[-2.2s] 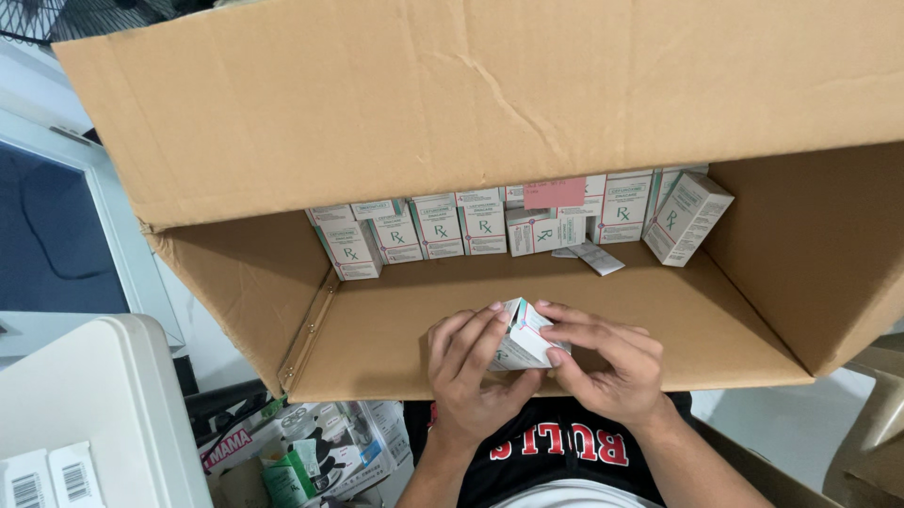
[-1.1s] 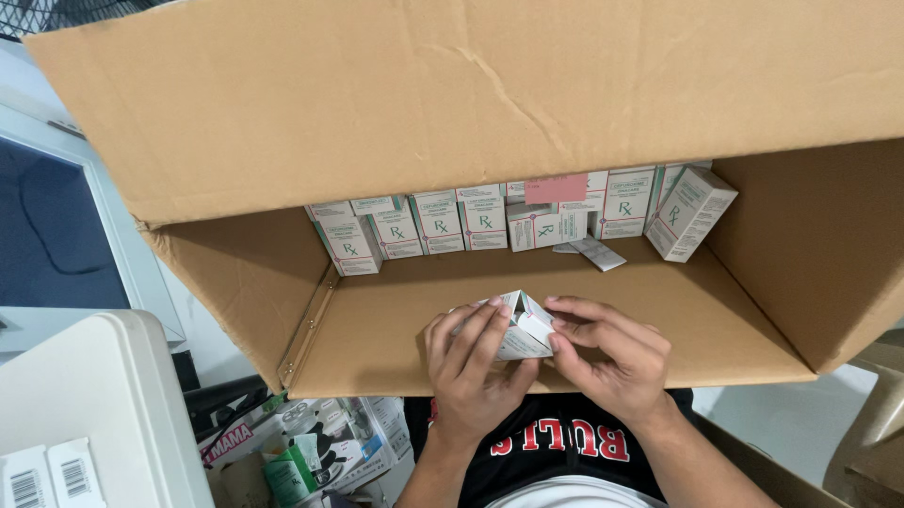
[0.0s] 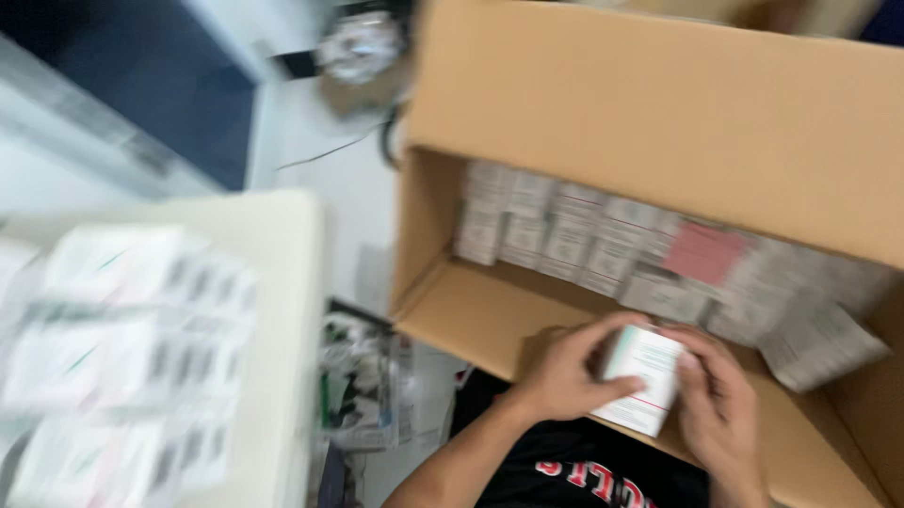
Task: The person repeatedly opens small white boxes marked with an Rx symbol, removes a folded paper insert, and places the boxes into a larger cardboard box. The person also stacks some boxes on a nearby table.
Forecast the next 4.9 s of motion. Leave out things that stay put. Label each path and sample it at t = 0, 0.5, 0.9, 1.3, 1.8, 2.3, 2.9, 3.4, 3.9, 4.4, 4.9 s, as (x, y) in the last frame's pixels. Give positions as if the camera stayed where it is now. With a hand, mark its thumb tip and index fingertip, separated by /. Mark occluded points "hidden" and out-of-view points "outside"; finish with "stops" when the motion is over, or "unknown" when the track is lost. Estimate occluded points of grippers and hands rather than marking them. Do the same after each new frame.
white Rx medicine box: (638, 378) (606, 325) (396, 357) (50, 503) (34, 470) (29, 476) hidden hidden hidden hidden hidden
white Rx medicine box: hidden hidden hidden hidden hidden hidden hidden (602, 241) (668, 305) (648, 309) (635, 309)
left hand: (640, 384)/(637, 315) (595, 321)/(573, 284) (569, 304)/(537, 269) (589, 321)/(551, 279) (595, 331)/(556, 285) (612, 340)/(595, 305) (658, 266)/(649, 242) (623, 239)/(635, 210) (620, 319)/(700, 266) (610, 320)/(627, 271) (631, 333)/(641, 278)
right hand: (682, 353)/(668, 332) (624, 377)/(636, 327) (457, 394)/(457, 359) outside outside/(65, 437) (450, 370)/(437, 338) (654, 358)/(645, 355) (714, 293)/(711, 269) (692, 309)/(687, 272) (692, 328)/(664, 275) (669, 317)/(659, 274)

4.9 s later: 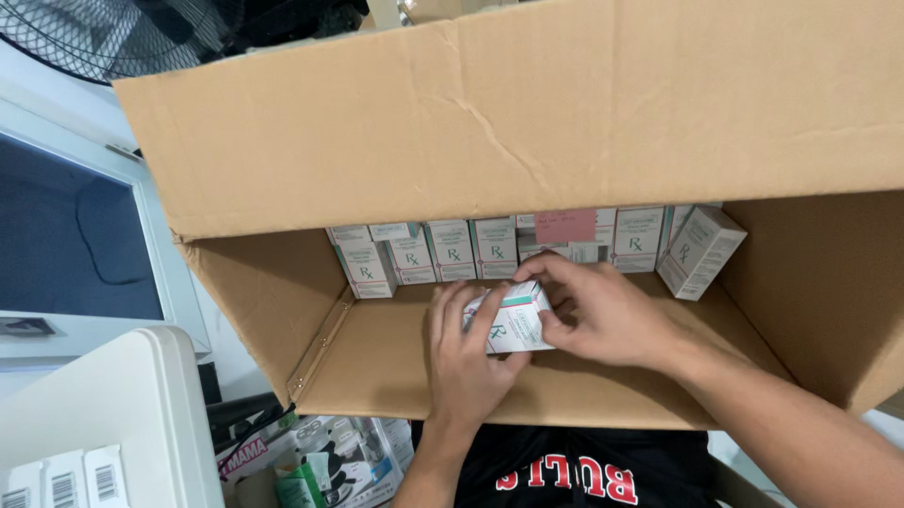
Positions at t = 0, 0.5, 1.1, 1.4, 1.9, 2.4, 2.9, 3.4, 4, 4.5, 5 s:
left hand: (521, 340)/(502, 288) (524, 334)/(497, 283) (520, 321)/(480, 277) (529, 329)/(515, 284) (525, 334)/(500, 304) (534, 327)/(475, 297) (521, 328)/(482, 277) (519, 328)/(480, 280) (518, 326)/(483, 281) (521, 323)/(484, 282) (529, 324)/(480, 277)
right hand: (541, 317)/(519, 277) (546, 332)/(525, 312) (530, 296)/(540, 302) (533, 287)/(539, 286) (529, 301)/(542, 303) (528, 318)/(534, 302) (533, 324)/(527, 289) (530, 315)/(527, 298) (531, 313)/(528, 302) (530, 309)/(542, 308) (532, 308)/(536, 300)

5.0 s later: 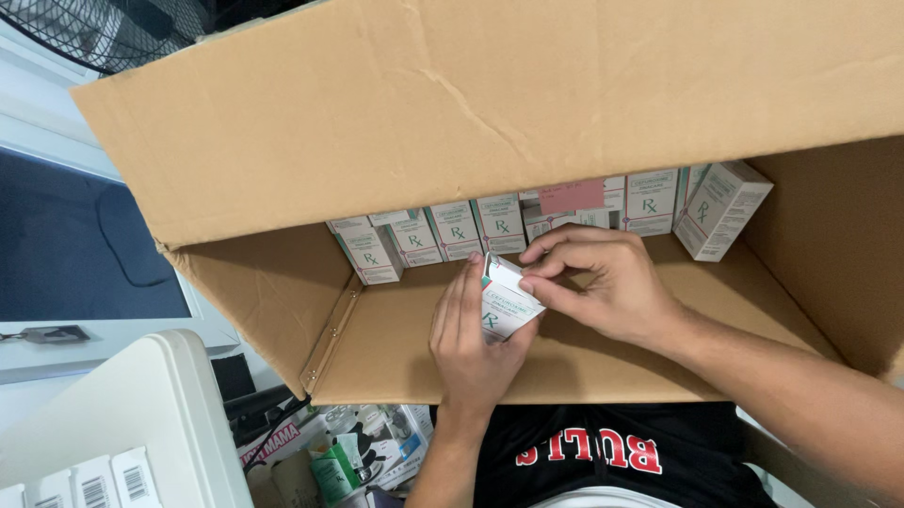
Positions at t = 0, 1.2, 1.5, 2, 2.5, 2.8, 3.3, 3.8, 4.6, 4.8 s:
white Rx medicine box: (507, 299) (504, 310) (475, 344) outside outside outside outside outside outside hidden
white Rx medicine box: (390, 217) (390, 217) (390, 217) (390, 217) (390, 217) (390, 217) (390, 217) (390, 217) (416, 250) (502, 280)
left hand: (530, 302)/(476, 256) (497, 325)/(450, 279) (505, 420)/(458, 356) outside outside outside outside outside (441, 248)/(405, 212) (512, 309)/(459, 250)
right hand: (532, 285)/(535, 277) (534, 361)/(523, 281) (523, 382)/(491, 319) (507, 389)/(479, 316) (510, 394)/(477, 328) (513, 393)/(478, 323) (517, 380)/(485, 319) (522, 395)/(488, 343) (543, 358)/(521, 316) (544, 305)/(548, 247)

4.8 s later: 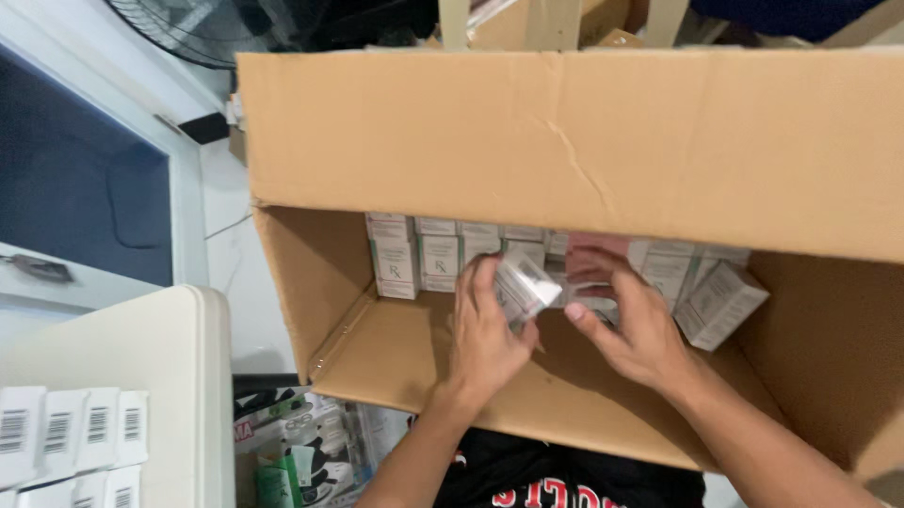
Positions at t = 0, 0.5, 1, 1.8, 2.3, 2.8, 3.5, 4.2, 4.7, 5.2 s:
white Rx medicine box: (524, 286) (539, 312) (542, 328) (531, 317) (519, 325) (525, 308) (534, 318) (532, 325) (524, 317) (518, 323)
left hand: (525, 317)/(488, 254) (553, 340)/(512, 280) (542, 346)/(505, 277) (530, 330)/(474, 276) (527, 334)/(492, 296) (534, 350)/(471, 278) (543, 352)/(510, 282) (532, 358)/(531, 288) (526, 339)/(511, 279) (529, 339)/(497, 275)
right hand: (562, 315)/(571, 262) (561, 324)/(550, 285) (570, 332)/(555, 283) (589, 315)/(561, 263) (546, 337)/(535, 283) (568, 319)/(561, 294) (560, 326)/(558, 273) (563, 323)/(553, 283) (557, 314)/(554, 280) (541, 342)/(533, 305)

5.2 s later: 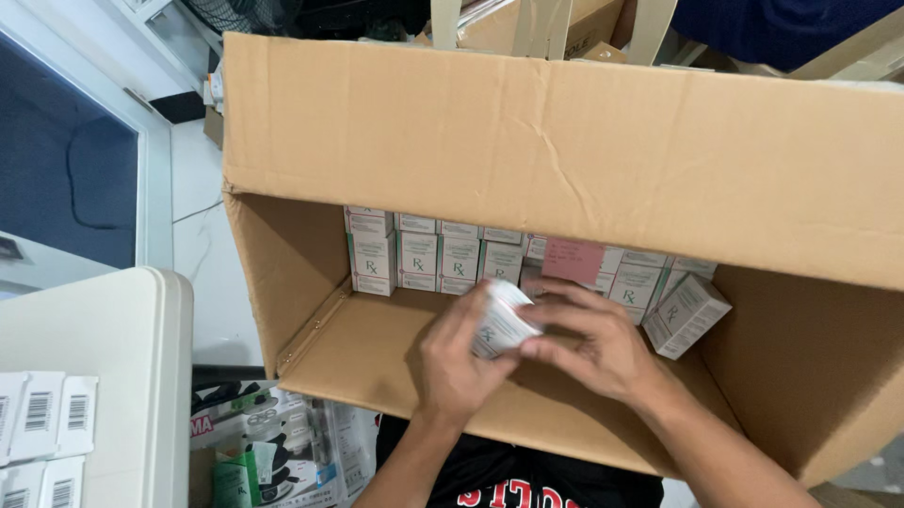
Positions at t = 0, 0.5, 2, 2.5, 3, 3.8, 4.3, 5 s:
white Rx medicine box: (504, 320) (538, 333) outside stops
white Rx medicine box: (369, 222) (369, 222) (369, 222) (369, 222) (381, 216) (515, 333) (511, 327) (517, 317)
left hand: (513, 339)/(485, 273) (548, 378)/(535, 294) (9, 407)/outside (421, 284)/(383, 246) (414, 223)/(366, 219) (509, 358)/(489, 292) (507, 342)/(485, 291) (523, 338)/(498, 293)
right hand: (525, 342)/(519, 305) (600, 293)/(568, 254) (515, 417)/(494, 362) (521, 455)/(476, 380) (523, 463)/(482, 382) (538, 334)/(542, 298) (534, 354)/(526, 331) (538, 305)/(545, 309)

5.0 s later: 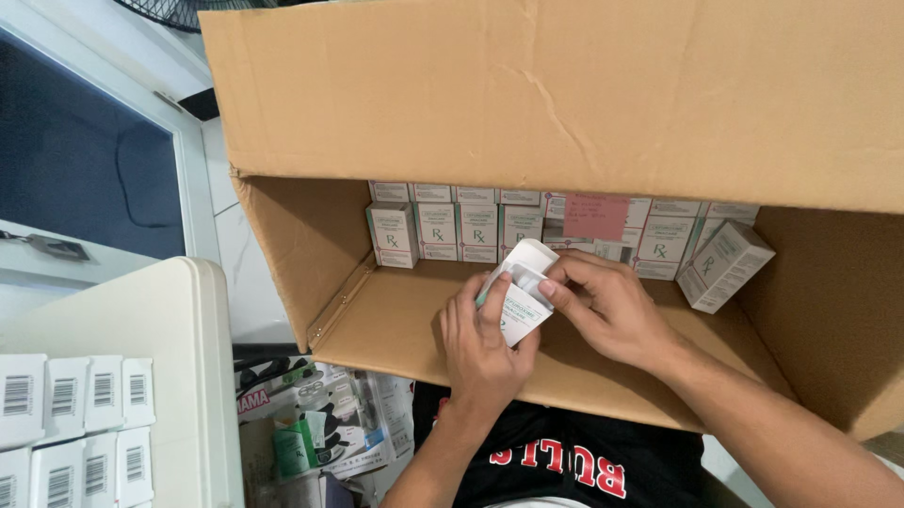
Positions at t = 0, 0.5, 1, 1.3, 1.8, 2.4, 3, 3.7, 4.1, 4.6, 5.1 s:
white Rx medicine box: (518, 296) (517, 297) (517, 303) (517, 309) (514, 310) (506, 308) (501, 311) (532, 322) outside outside outside
left hand: (531, 318)/(501, 273) (528, 324)/(498, 282) (531, 327)/(498, 285) (528, 328)/(496, 283) (526, 325)/(489, 287) (527, 317)/(477, 281) (529, 324)/(483, 278) (557, 398)/(525, 319) (226, 473)/outside outside outside
right hand: (544, 284)/(552, 288) (544, 301)/(542, 293) (538, 305)/(538, 285) (537, 306)/(531, 271) (549, 319)/(516, 298) (531, 327)/(514, 295) (535, 321)/(506, 295) (575, 272)/(572, 268) (518, 323)/(532, 246) (528, 321)/(541, 242) (523, 332)/(516, 271)

